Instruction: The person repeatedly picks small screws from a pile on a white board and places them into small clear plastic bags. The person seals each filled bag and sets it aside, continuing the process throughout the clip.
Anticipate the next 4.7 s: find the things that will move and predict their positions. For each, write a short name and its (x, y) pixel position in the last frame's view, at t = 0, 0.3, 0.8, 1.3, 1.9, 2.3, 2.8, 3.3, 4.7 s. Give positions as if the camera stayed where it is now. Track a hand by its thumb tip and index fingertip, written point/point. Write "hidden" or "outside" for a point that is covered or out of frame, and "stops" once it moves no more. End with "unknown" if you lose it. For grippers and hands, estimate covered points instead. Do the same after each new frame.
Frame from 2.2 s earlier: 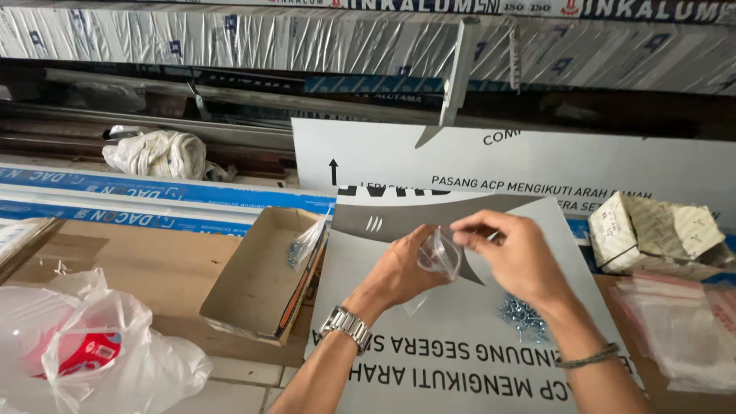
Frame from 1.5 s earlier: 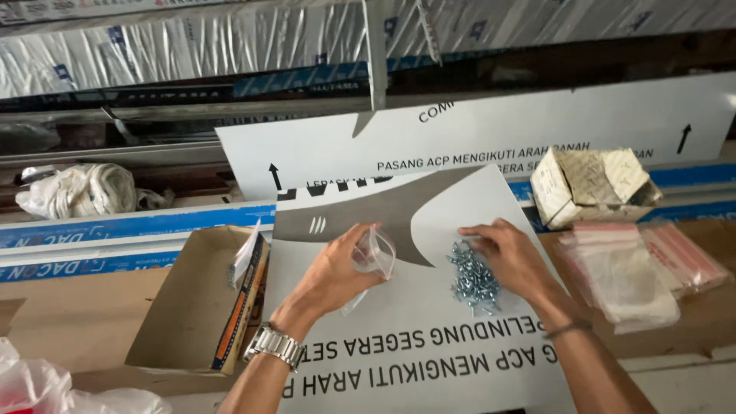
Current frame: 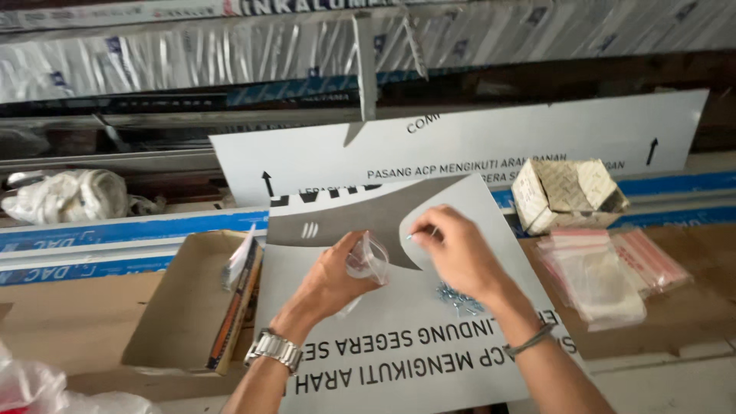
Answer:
small clear zip bag with screws: (365, 266) (363, 267) (362, 265) (328, 248) (299, 249) (324, 263) (350, 270) stops
small metal screws: (411, 237) (378, 247) hidden hidden hidden hidden hidden hidden hidden
left hand: (380, 287)/(371, 237) (379, 286)/(370, 237) (374, 286)/(365, 237) (347, 258)/(339, 218) (312, 264)/(310, 218) (333, 286)/(335, 241) (358, 291)/(360, 245) stops
right hand: (415, 235)/(411, 233) (384, 246)/(380, 246) (424, 243)/(417, 232) (472, 264)/(469, 254) (461, 263)/(461, 258) (469, 275)/(468, 266) (471, 274)/(475, 271) (471, 264)/(470, 257) (407, 241)/(407, 235)

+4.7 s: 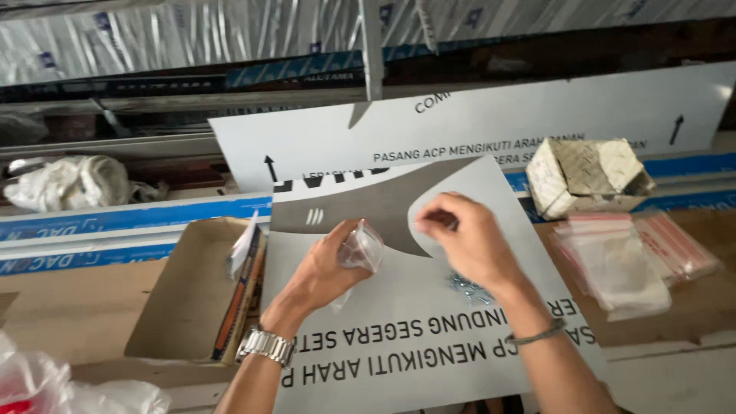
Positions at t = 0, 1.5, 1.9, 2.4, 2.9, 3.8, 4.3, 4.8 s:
small clear zip bag with screws: (359, 254) (358, 256) (362, 254) (364, 244) (375, 243) (391, 240) stops
left hand: (369, 275)/(366, 226) (369, 273)/(366, 227) (377, 277)/(374, 229) (378, 265)/(373, 222) (389, 264)/(384, 219) (408, 257)/(400, 220) (410, 264)/(402, 221) (405, 263)/(400, 220)
right hand: (417, 227)/(417, 219) (485, 239)/(477, 231) (460, 235)/(453, 227) (455, 236)/(454, 226) (455, 238)/(447, 235) (453, 239)/(455, 238) (462, 230)/(461, 227) (402, 221)/(397, 212)

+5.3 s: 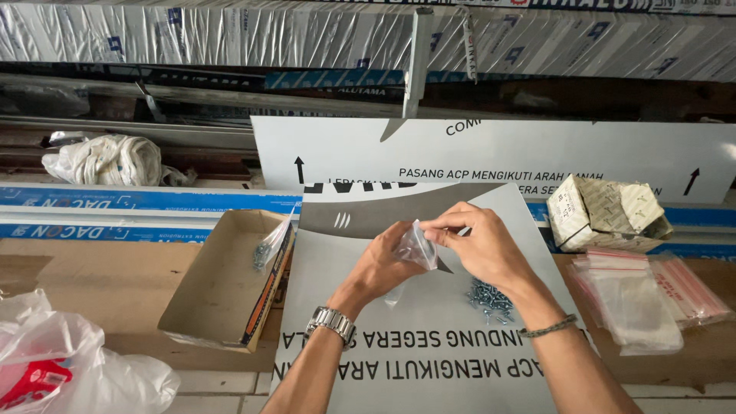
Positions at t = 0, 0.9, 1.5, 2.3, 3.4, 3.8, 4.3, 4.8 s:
left hand: (429, 273)/(422, 233) (427, 275)/(422, 236) (430, 278)/(425, 238) (427, 274)/(422, 233) (430, 270)/(420, 248) stops
right hand: (428, 232)/(424, 227) (493, 283)/(495, 272) (506, 271)/(507, 267) (432, 236)/(426, 231) (513, 298)/(508, 287) (507, 297)/(510, 289) (523, 297)/(521, 286) (519, 302)/(513, 291)

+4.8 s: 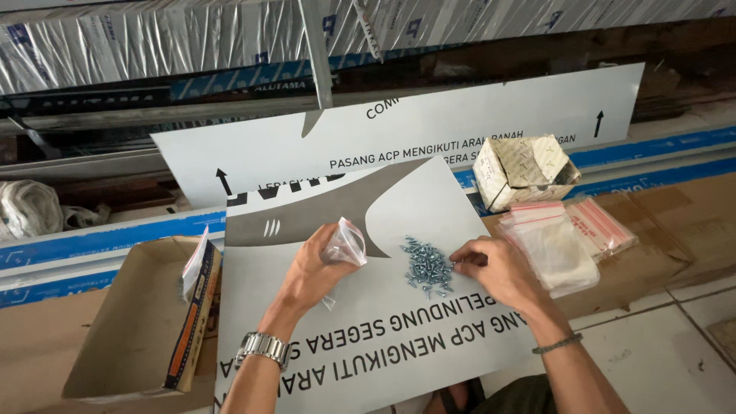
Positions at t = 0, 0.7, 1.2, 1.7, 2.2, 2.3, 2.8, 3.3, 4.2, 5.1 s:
small clear zip bag with screws: (343, 250) (338, 249) (337, 249) (321, 246) (324, 254) (319, 254) (334, 277) (334, 282) (346, 283) (350, 248)
left hand: (361, 272)/(353, 235) (353, 267)/(345, 228) (350, 268)/(341, 232) (338, 258)/(336, 227) (341, 269)/(314, 235) (338, 269)/(316, 240) (310, 253)/(316, 250) (323, 261)/(327, 258) (324, 252)/(331, 257) (341, 218)/(337, 223)
right hand: (456, 270)/(449, 261) (349, 235)/(345, 228) (377, 230)/(370, 221) (449, 260)/(443, 255) (343, 277)/(360, 269) (333, 272)/(347, 274) (365, 247)/(363, 252) (332, 266)/(336, 260) (346, 251)/(350, 257) (353, 231)/(362, 224)

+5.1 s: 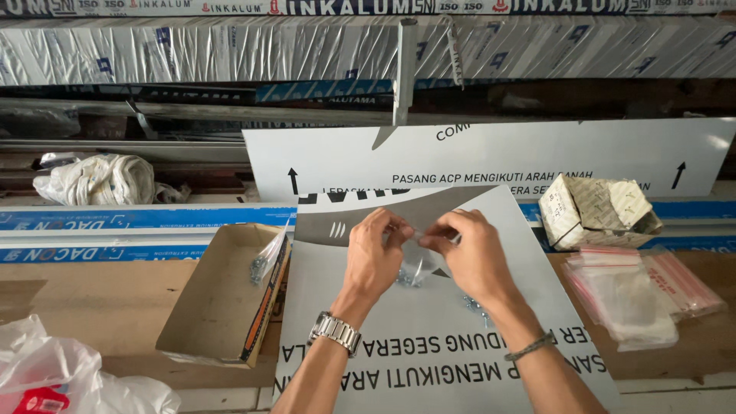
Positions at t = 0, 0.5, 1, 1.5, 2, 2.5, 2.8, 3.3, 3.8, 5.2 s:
small clear zip bag with screws: (416, 260) (420, 255) (421, 255) (418, 255) (415, 251) (394, 239) (388, 242) (233, 205) (243, 225) (261, 244)
left hand: (411, 229)/(407, 233) (421, 228)/(420, 229) (416, 230)/(413, 232) (416, 232)/(414, 235) (416, 228)/(410, 229) (395, 284)/(367, 241) (380, 275)/(387, 259) (238, 217)/(257, 215) (246, 244)/(246, 252) (387, 330)/(398, 332)
right hand: (421, 244)/(430, 238) (432, 240)/(442, 239) (449, 249)/(455, 245) (453, 242)/(457, 240) (434, 252)/(437, 250) (404, 240)/(398, 254) (385, 239)/(395, 260) (519, 266)/(504, 272) (534, 274)/(526, 288) (578, 287)/(600, 298)

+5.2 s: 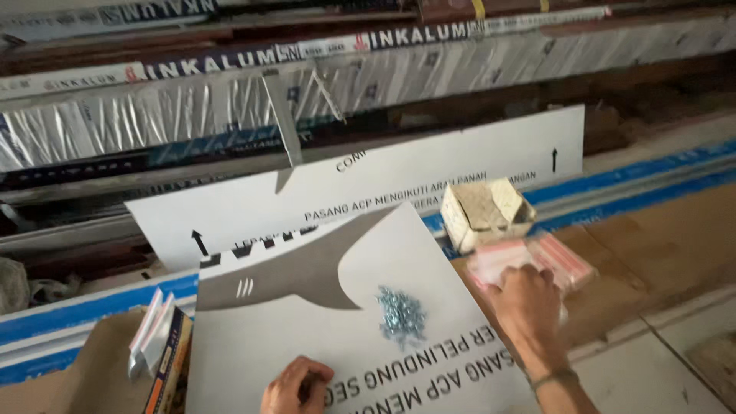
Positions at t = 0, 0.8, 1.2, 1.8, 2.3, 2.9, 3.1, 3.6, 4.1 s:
empty small clear zip bag: (512, 267) (510, 267) (509, 244) (386, 317) (367, 291) (336, 284) (334, 289) (324, 280) (318, 279)
left hand: (318, 382)/(329, 381) (315, 385)/(327, 380) (316, 381)/(328, 377) (362, 288)/(366, 278) (333, 296)/(340, 291) (348, 305)/(354, 308) (346, 313)/(354, 311) (340, 291)/(341, 287) (336, 291)/(339, 286)
right hand: (487, 286)/(508, 292) (497, 285)/(505, 302) (513, 249)/(514, 245) (399, 298)/(393, 299) (384, 302)/(395, 277) (358, 320)/(349, 309) (355, 324)/(347, 314) (339, 301)/(340, 289) (334, 304)/(338, 290)

